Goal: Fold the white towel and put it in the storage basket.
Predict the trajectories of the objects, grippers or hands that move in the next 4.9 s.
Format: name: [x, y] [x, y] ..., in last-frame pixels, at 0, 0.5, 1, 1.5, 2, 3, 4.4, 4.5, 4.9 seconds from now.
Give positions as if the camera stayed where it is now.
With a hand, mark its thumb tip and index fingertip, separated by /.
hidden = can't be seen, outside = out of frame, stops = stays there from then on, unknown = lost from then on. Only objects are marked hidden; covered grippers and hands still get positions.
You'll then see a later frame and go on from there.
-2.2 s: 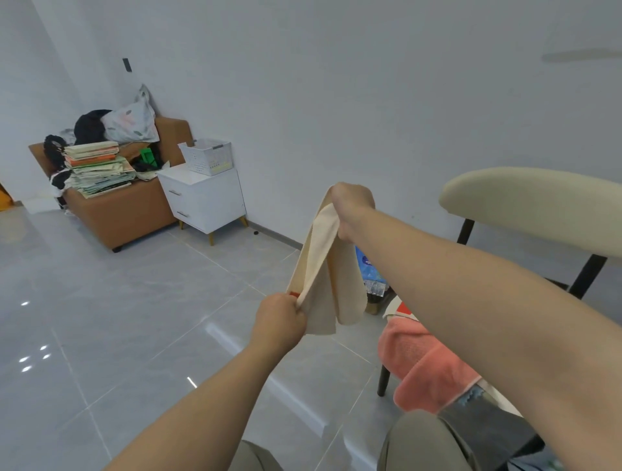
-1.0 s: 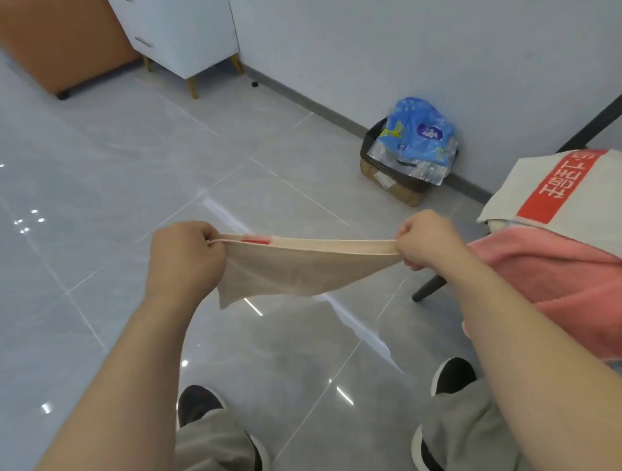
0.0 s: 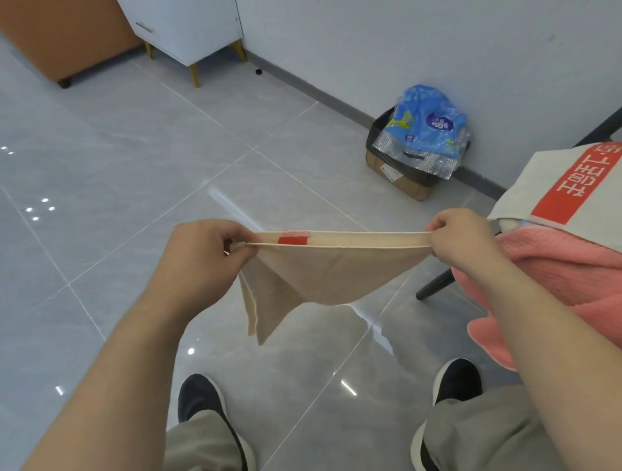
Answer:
cream towel with red lettering: [326, 271] [325, 263] [293, 293] [343, 280] [351, 248] [325, 237] [311, 260] [311, 280] [323, 316]
left hand: [250, 246]/[260, 245] [259, 224]/[239, 201] [309, 246]/[296, 223] [329, 250]/[320, 233] [322, 255]/[329, 248] [235, 217]/[232, 232] [226, 241]/[222, 246] [222, 256]/[227, 260] [243, 302]/[229, 309]
right hand: [444, 241]/[423, 238] [436, 263]/[416, 263] [310, 246]/[304, 230] [342, 219]/[338, 218] [390, 183]/[387, 180] [448, 186]/[430, 179] [401, 249]/[409, 245] [397, 267]/[413, 257] [395, 311]/[428, 304]

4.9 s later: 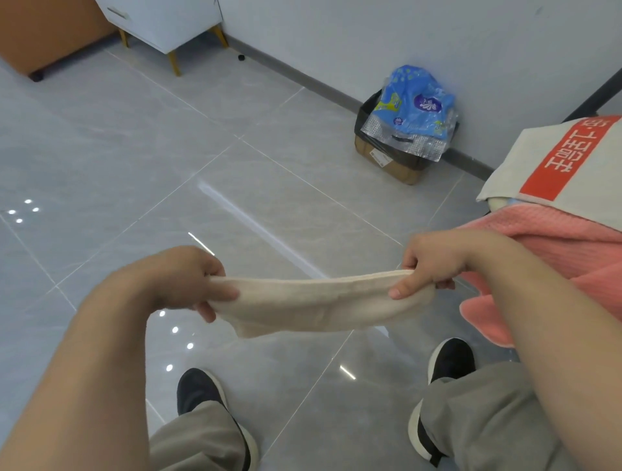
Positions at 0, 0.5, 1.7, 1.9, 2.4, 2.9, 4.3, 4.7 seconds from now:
cream towel with red lettering: [316, 304] [330, 270] [346, 265] [345, 269] [349, 262] [342, 296] [339, 267] [329, 281]
left hand: [234, 294]/[220, 301] [294, 242]/[283, 258] [328, 262]/[323, 283] [332, 254]/[330, 275] [358, 263]/[342, 263] [320, 268]/[334, 263] [300, 261]/[304, 256] [310, 253]/[304, 238]
right hand: [388, 294]/[420, 286] [360, 259]/[392, 280] [354, 245]/[353, 261] [355, 249]/[352, 266] [353, 246]/[349, 262] [395, 272]/[399, 282] [377, 259]/[371, 261] [376, 272]/[378, 269]

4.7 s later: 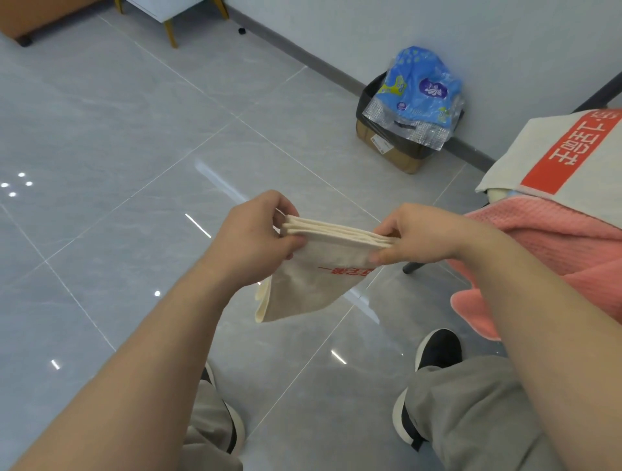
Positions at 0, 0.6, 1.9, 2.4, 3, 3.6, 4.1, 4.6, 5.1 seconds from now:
cream towel with red lettering: [319, 267] [322, 273] [358, 252] [340, 263] [337, 254] [327, 247] [340, 262] [327, 260] [324, 272]
left hand: [300, 238]/[295, 221] [311, 254]/[304, 225] [203, 221]/[203, 225] [239, 236]/[237, 212] [271, 253]/[249, 204] [246, 283]/[234, 203] [273, 264]/[258, 209] [316, 266]/[312, 205] [329, 270]/[315, 199]
right hand: [367, 260]/[370, 257] [316, 216]/[320, 213] [534, 158]/[517, 165] [452, 195]/[449, 213] [435, 198]/[418, 203] [425, 204]/[420, 191] [412, 207]/[404, 185] [340, 244]/[324, 207] [348, 246]/[314, 219]

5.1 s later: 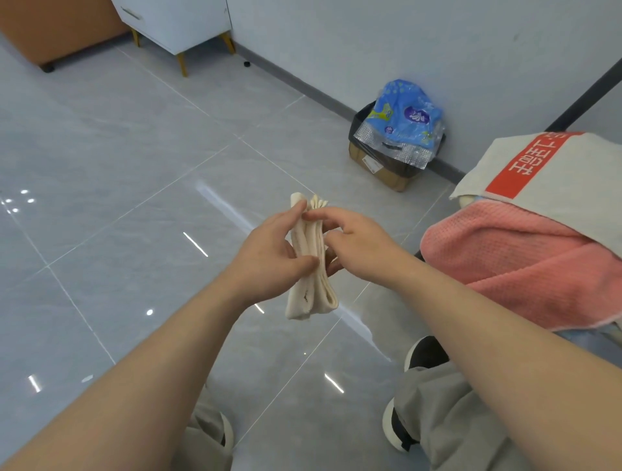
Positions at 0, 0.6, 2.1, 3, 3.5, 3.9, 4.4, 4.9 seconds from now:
cream towel with red lettering: [311, 260] [306, 249] [266, 268] hidden outside outside outside outside
left hand: [315, 257]/[305, 196] [313, 265]/[306, 197] [269, 295]/[268, 271] unknown
right hand: [332, 237]/[304, 213] [319, 259]/[311, 197] [292, 310]/[302, 287] unknown

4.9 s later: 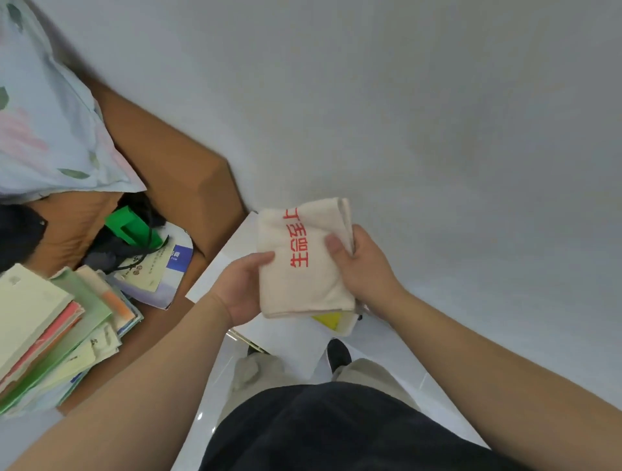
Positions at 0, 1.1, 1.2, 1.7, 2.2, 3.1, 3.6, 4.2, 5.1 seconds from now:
cream towel with red lettering: [304, 258] [318, 272] [319, 273] [317, 276] [317, 278] [366, 331] hidden hidden hidden
left hand: [280, 260]/[295, 256] [305, 288]/[317, 262] [303, 289]/[317, 263] [299, 292]/[311, 265] [296, 285]/[314, 260] outside/[487, 463] outside outside outside
right hand: [329, 235]/[333, 239] [326, 302]/[347, 274] [326, 304]/[347, 275] [327, 306]/[344, 281] [325, 292]/[346, 275] outside outside unknown

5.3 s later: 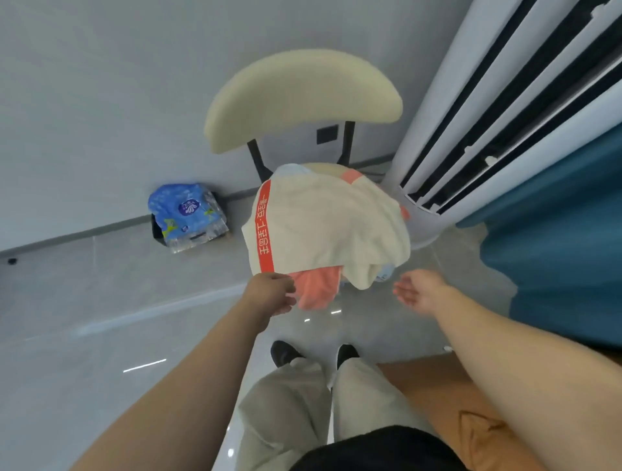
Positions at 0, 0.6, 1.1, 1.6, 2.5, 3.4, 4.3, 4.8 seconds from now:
cream towel with red stripe: [323, 223] [325, 223] [331, 224] [328, 219] [278, 370] [278, 367] [294, 384] [283, 379]
left hand: [290, 285]/[290, 285] [277, 264]/[281, 269] [287, 266]/[286, 268] [312, 245]/[305, 228] [304, 369]/[305, 379] [265, 374]/[270, 379] [277, 378]/[281, 382] [281, 376]/[279, 379]
right hand: [404, 281]/[399, 281] [397, 262]/[390, 260] [409, 252]/[407, 247] [375, 240]/[377, 222] [301, 362]/[290, 368] [283, 375]/[278, 370] [281, 376]/[284, 382] [285, 378]/[280, 384]

